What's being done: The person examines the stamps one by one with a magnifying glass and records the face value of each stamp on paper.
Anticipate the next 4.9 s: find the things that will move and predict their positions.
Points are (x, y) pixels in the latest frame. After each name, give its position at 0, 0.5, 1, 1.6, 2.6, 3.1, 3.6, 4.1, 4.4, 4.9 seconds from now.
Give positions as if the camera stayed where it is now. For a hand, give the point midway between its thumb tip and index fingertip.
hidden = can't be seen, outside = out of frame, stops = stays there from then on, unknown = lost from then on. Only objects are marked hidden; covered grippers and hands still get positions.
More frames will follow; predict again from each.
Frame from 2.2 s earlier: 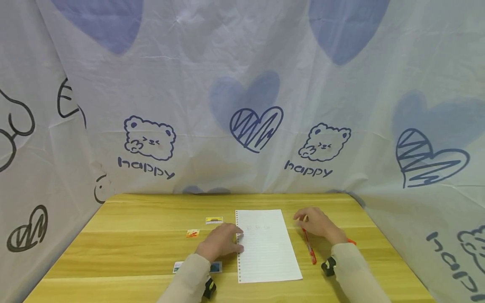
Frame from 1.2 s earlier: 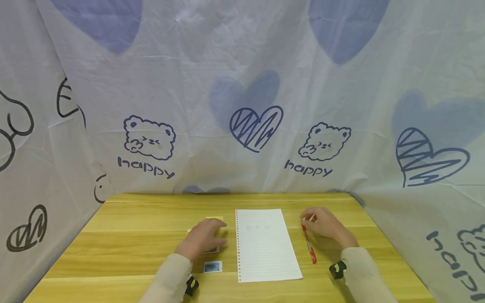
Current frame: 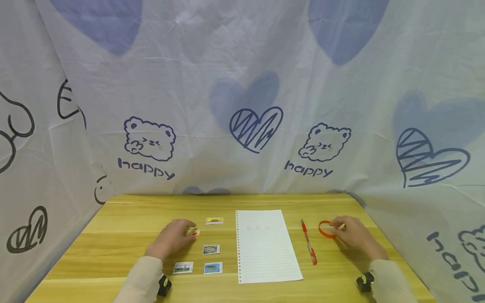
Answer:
orange-red magnifying glass: (336, 234) (336, 234) (337, 234) (335, 235) (299, 217) (276, 216) (264, 215) (250, 217) (242, 218) (232, 221)
right hand: (323, 225) (331, 228) (334, 231) (334, 232) (300, 217) (279, 215) (267, 214) (253, 215) (245, 216) (235, 219)

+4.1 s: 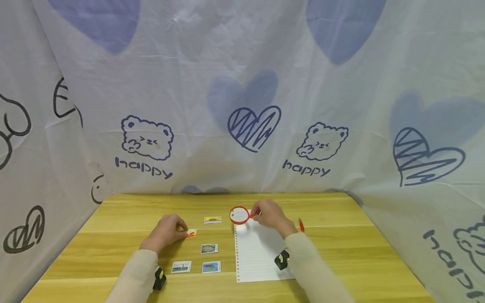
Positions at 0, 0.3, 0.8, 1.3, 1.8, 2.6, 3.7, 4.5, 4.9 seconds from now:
orange-red magnifying glass: (248, 216) (240, 217) (229, 220) (219, 224) (210, 227) (208, 229) (208, 231) (217, 225) (239, 221)
right hand: (251, 214) (243, 215) (233, 218) (223, 221) (215, 223) (214, 224) (214, 226) (223, 222) (242, 218)

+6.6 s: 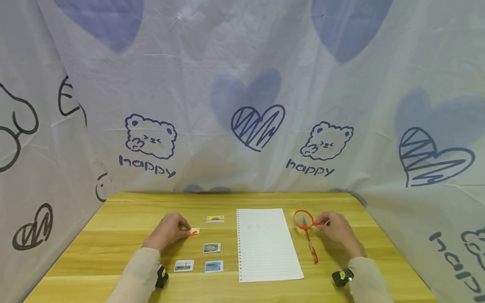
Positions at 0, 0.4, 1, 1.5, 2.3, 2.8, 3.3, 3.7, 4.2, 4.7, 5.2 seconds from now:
orange-red magnifying glass: (312, 224) (321, 225) (333, 229) (344, 233) (348, 236) (349, 236) (350, 237) stops
left hand: (192, 227) (191, 227) (191, 227) (192, 227) (192, 227) (192, 227) (191, 227) (192, 227) (204, 221) (226, 226) (233, 230)
right hand: (311, 222) (319, 225) (331, 228) (340, 230) (345, 233) (346, 234) (345, 234) (345, 230) (328, 220) (308, 221) (303, 222)

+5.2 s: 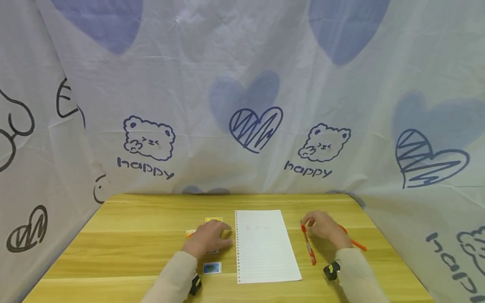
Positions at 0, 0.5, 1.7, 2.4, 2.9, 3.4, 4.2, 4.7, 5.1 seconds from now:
red pen: (308, 242) (309, 243) (306, 243) (304, 241) (301, 233) (298, 223) (293, 212) (282, 214) (274, 218)
right hand: (301, 224) (300, 227) (300, 229) (300, 228) (299, 225) (294, 221) (282, 220) (270, 221) (263, 225)

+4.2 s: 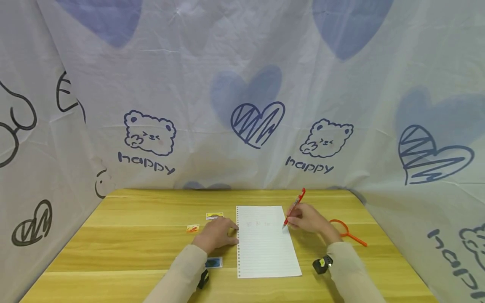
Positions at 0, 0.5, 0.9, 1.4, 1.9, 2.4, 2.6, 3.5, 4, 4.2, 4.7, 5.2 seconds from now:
red pen: (294, 208) (283, 210) (275, 214) (271, 220) stops
right hand: (284, 216) (271, 217) (264, 221) (257, 225) (254, 224) stops

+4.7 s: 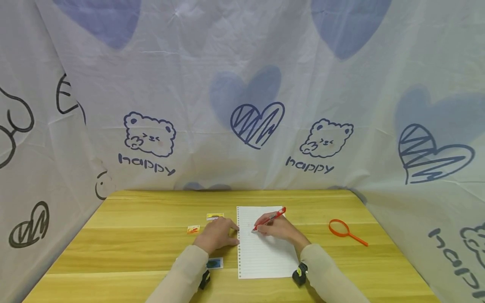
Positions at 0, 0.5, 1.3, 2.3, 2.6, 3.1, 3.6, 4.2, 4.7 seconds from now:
red pen: (269, 220) (268, 219) (280, 216) (295, 230) (303, 232) (308, 238) stops
right hand: (254, 224) (254, 223) (264, 218) (288, 215) (296, 216) (302, 219) stops

